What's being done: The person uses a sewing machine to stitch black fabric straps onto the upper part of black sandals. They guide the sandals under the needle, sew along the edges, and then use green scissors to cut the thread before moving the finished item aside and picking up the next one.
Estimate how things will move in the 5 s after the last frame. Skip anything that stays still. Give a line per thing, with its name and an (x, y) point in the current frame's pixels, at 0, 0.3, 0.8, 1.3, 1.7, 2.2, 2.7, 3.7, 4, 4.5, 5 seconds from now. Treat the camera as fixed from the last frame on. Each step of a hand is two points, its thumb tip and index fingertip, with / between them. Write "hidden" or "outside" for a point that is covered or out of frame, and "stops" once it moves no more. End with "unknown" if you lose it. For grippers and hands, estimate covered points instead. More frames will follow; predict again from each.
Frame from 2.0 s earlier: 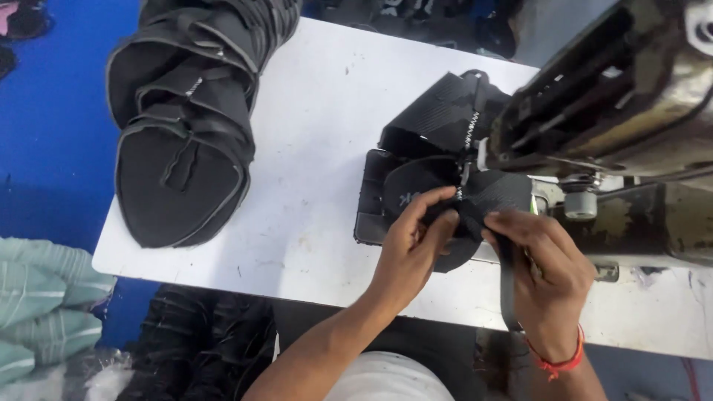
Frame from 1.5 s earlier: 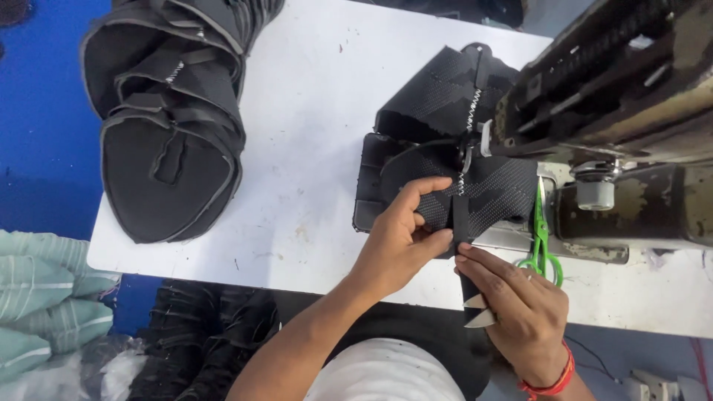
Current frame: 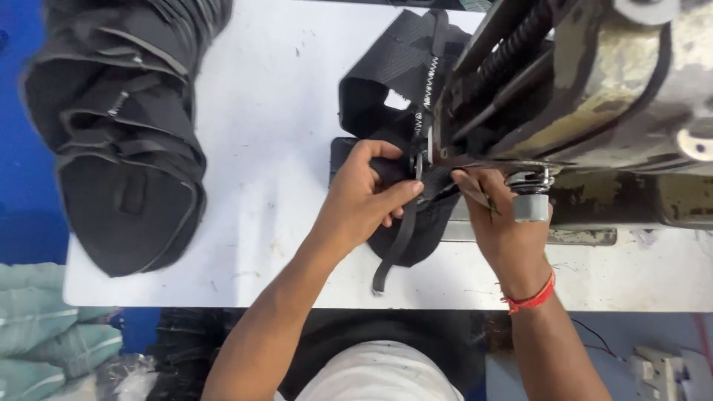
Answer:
black mesh shoe upper: (399, 69) (407, 64) (406, 67) (413, 70) (355, 82) (316, 144) (330, 144) (296, 184) (297, 192) (280, 210) outside
black mesh shoe upper: (414, 206) (418, 208) (415, 216) (413, 216) (422, 187) (406, 191) (403, 193) (410, 201) (397, 189) (405, 195) (406, 199)
small green-handled thread snips: (481, 198) (499, 185) (502, 184) (488, 182) (477, 200) (460, 228) (459, 226) (474, 254) (466, 258) (454, 263) (445, 268)
left hand: (420, 184)/(398, 157) (428, 188)/(408, 154) (428, 191)/(411, 154) (409, 166)/(398, 154) (415, 172)/(405, 154) (413, 188)/(410, 168) (411, 181)/(411, 164) (320, 204)/(295, 204) (324, 226)/(304, 226) (315, 256)/(297, 249) (338, 150)/(310, 137)
right hand: (462, 179)/(469, 172) (472, 169)/(472, 156) (473, 167)/(473, 158) (501, 184)/(483, 177) (528, 172)/(530, 169) (454, 219)/(447, 176) (456, 222)/(450, 174) (447, 263)/(462, 224) (364, 233)/(392, 227) (349, 237)/(368, 226) (417, 276)/(440, 252)

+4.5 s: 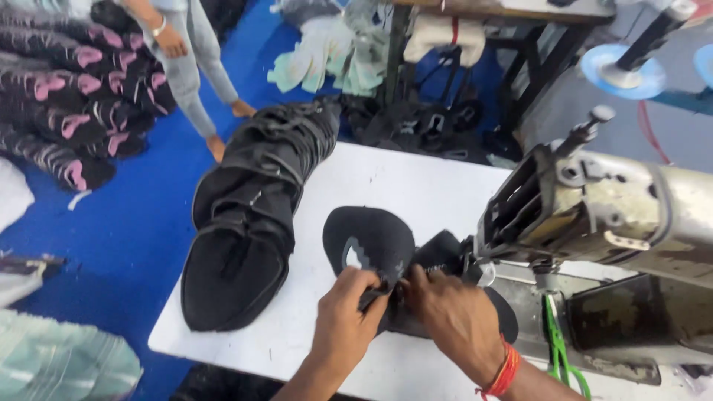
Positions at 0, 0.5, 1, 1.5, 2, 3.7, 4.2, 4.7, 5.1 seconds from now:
black mesh shoe upper: (370, 254) (392, 133) hidden hidden hidden hidden hidden hidden hidden
black mesh shoe upper: (448, 267) (447, 272) (455, 275) (452, 275) (453, 268) (431, 262) (424, 309) (452, 329) (478, 324)
small green-handled thread snips: (488, 324) (480, 333) (482, 323) (483, 309) (489, 314) hidden hidden hidden outside
left hand: (385, 293)/(376, 283) (401, 229)/(379, 220) (423, 286)/(420, 279) (430, 291)/(432, 306) (440, 289)/(446, 298) (462, 237)/(493, 218) (457, 301)/(444, 282) (467, 307)/(459, 294) (479, 310)/(470, 294)
right hand: (407, 289)/(422, 283) (456, 338)/(475, 320) (463, 325)/(479, 284) (474, 318)/(482, 272) (486, 317)/(484, 277) unknown

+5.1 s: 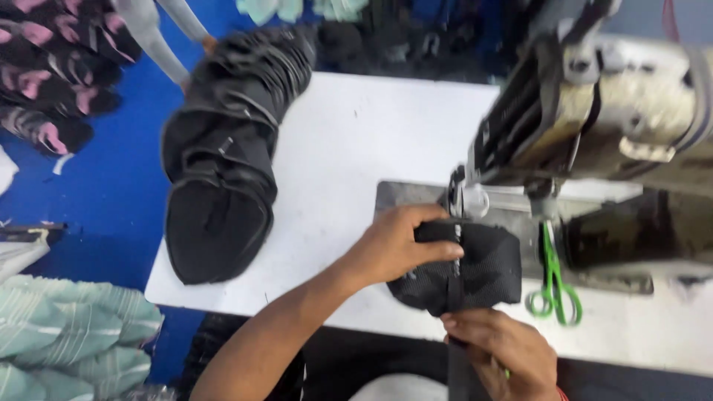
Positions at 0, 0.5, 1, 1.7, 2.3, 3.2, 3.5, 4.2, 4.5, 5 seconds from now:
black mesh shoe upper: (459, 267) (458, 262) (449, 251) (454, 258) (456, 239) (453, 224) (458, 220) (437, 216) stops
small green-handled thread snips: (499, 368) (498, 303) (508, 288) (526, 295) (521, 212) hidden hidden (482, 281) (480, 286) (467, 288)
left hand: (460, 253)/(452, 237) (447, 251)/(448, 248) (448, 238)/(442, 241) (449, 244)/(443, 245) (455, 225)/(446, 228) (452, 217)/(440, 213) (455, 208)/(441, 192) (439, 247)/(438, 213) (442, 252)/(441, 213) (440, 241)/(444, 213)
right hand: (462, 336)/(455, 319) (468, 289)/(459, 294) (470, 286)/(474, 263) (487, 283)/(490, 267) (480, 220)/(488, 207) (482, 206)/(478, 191) (493, 206)/(494, 189) (464, 254)/(457, 237) (470, 255)/(459, 239) (460, 262)/(453, 241)

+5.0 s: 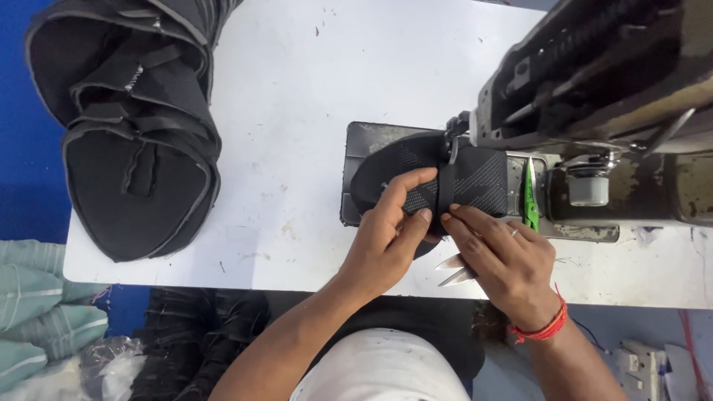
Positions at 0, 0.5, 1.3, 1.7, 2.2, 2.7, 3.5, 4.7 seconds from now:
black mesh shoe upper: (437, 184) (443, 175) (443, 166) (444, 168) (437, 175) (440, 160) (436, 162) (414, 175)
small green-handled thread snips: (459, 271) (514, 266) (504, 185) (502, 182) (496, 191) (493, 192) (489, 194) (482, 245)
left hand: (429, 211)/(434, 174) (444, 209)/(432, 175) (451, 162)/(428, 133) (452, 170)/(429, 133) (431, 123)/(431, 110) (447, 166)/(437, 131) (445, 162)/(431, 131) (431, 206)/(431, 203)
right hand: (451, 237)/(447, 214) (467, 239)/(473, 214) (478, 168)/(482, 152) (477, 168)/(484, 152) (510, 176)/(494, 184) (529, 186)/(535, 170) (489, 199)/(486, 151) (452, 226)/(464, 190)

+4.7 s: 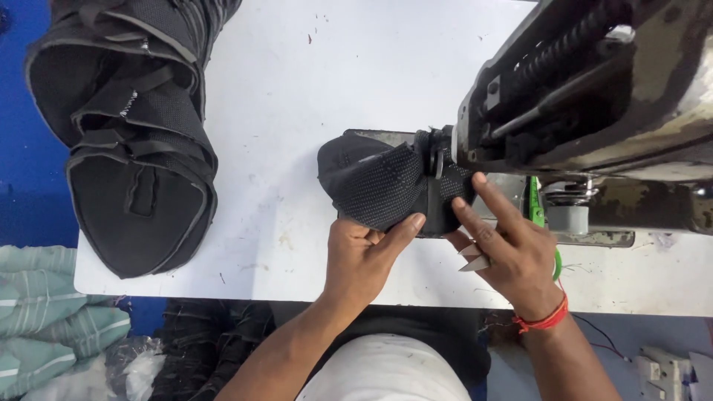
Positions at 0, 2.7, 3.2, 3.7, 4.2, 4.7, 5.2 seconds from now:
black mesh shoe upper: (401, 187) (418, 144) stops
black mesh shoe upper: (140, 206) (19, 293) (394, 245) (375, 256) (467, 324) (451, 250) (451, 239)
small green-handled thread snips: (477, 258) hidden hidden hidden (547, 311) (532, 226) (513, 258)
left hand: (417, 221)/(418, 217) (93, 242)/(101, 270) (403, 344)/(394, 334) (358, 253)/(345, 256) (477, 336)/(448, 302) (461, 267)/(434, 245) (453, 251)/(428, 232)
right hand: (446, 237)/(455, 201) (454, 221)/(455, 219) (436, 293)/(433, 277) (602, 385)/(608, 358) (492, 331)/(531, 296) (480, 247)/(515, 212) (482, 233)/(485, 211)

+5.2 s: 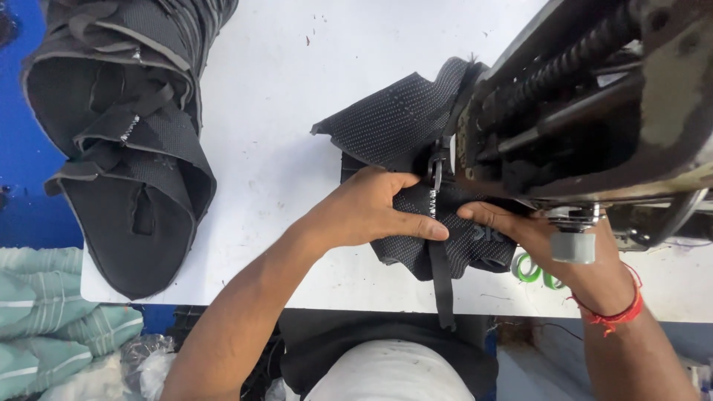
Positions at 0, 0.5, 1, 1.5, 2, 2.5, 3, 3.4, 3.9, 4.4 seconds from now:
black mesh shoe upper: (396, 120) (401, 86) (392, 95) (392, 95) (392, 95) (392, 95) (392, 95) (392, 95) (397, 72) (348, 101)
black mesh shoe upper: (443, 228) (439, 206) (448, 211) (437, 210) (436, 211) (436, 208) (433, 205) (433, 201) (424, 189) (423, 192)
small green-handled thread snips: (504, 245) (483, 281) (461, 319) (536, 287) (474, 337) (461, 336) (449, 327) (491, 267) (491, 204) (507, 195)
left hand: (442, 239)/(419, 222) (442, 213)/(428, 179) (439, 211)/(413, 168) (442, 244)/(425, 191) (427, 247)/(415, 188) (421, 246)/(413, 185) (431, 234)/(413, 186) (427, 231)/(412, 182) (431, 190)/(413, 152) (433, 193)/(413, 156)
right hand: (473, 220)/(476, 198) (479, 191)/(476, 166) (448, 284)/(436, 252) (475, 246)/(489, 237) (453, 294)/(455, 279) (445, 292)/(442, 275) (441, 286)/(439, 270) (463, 241)/(465, 218) (469, 196)/(472, 179) (477, 181)/(478, 168)

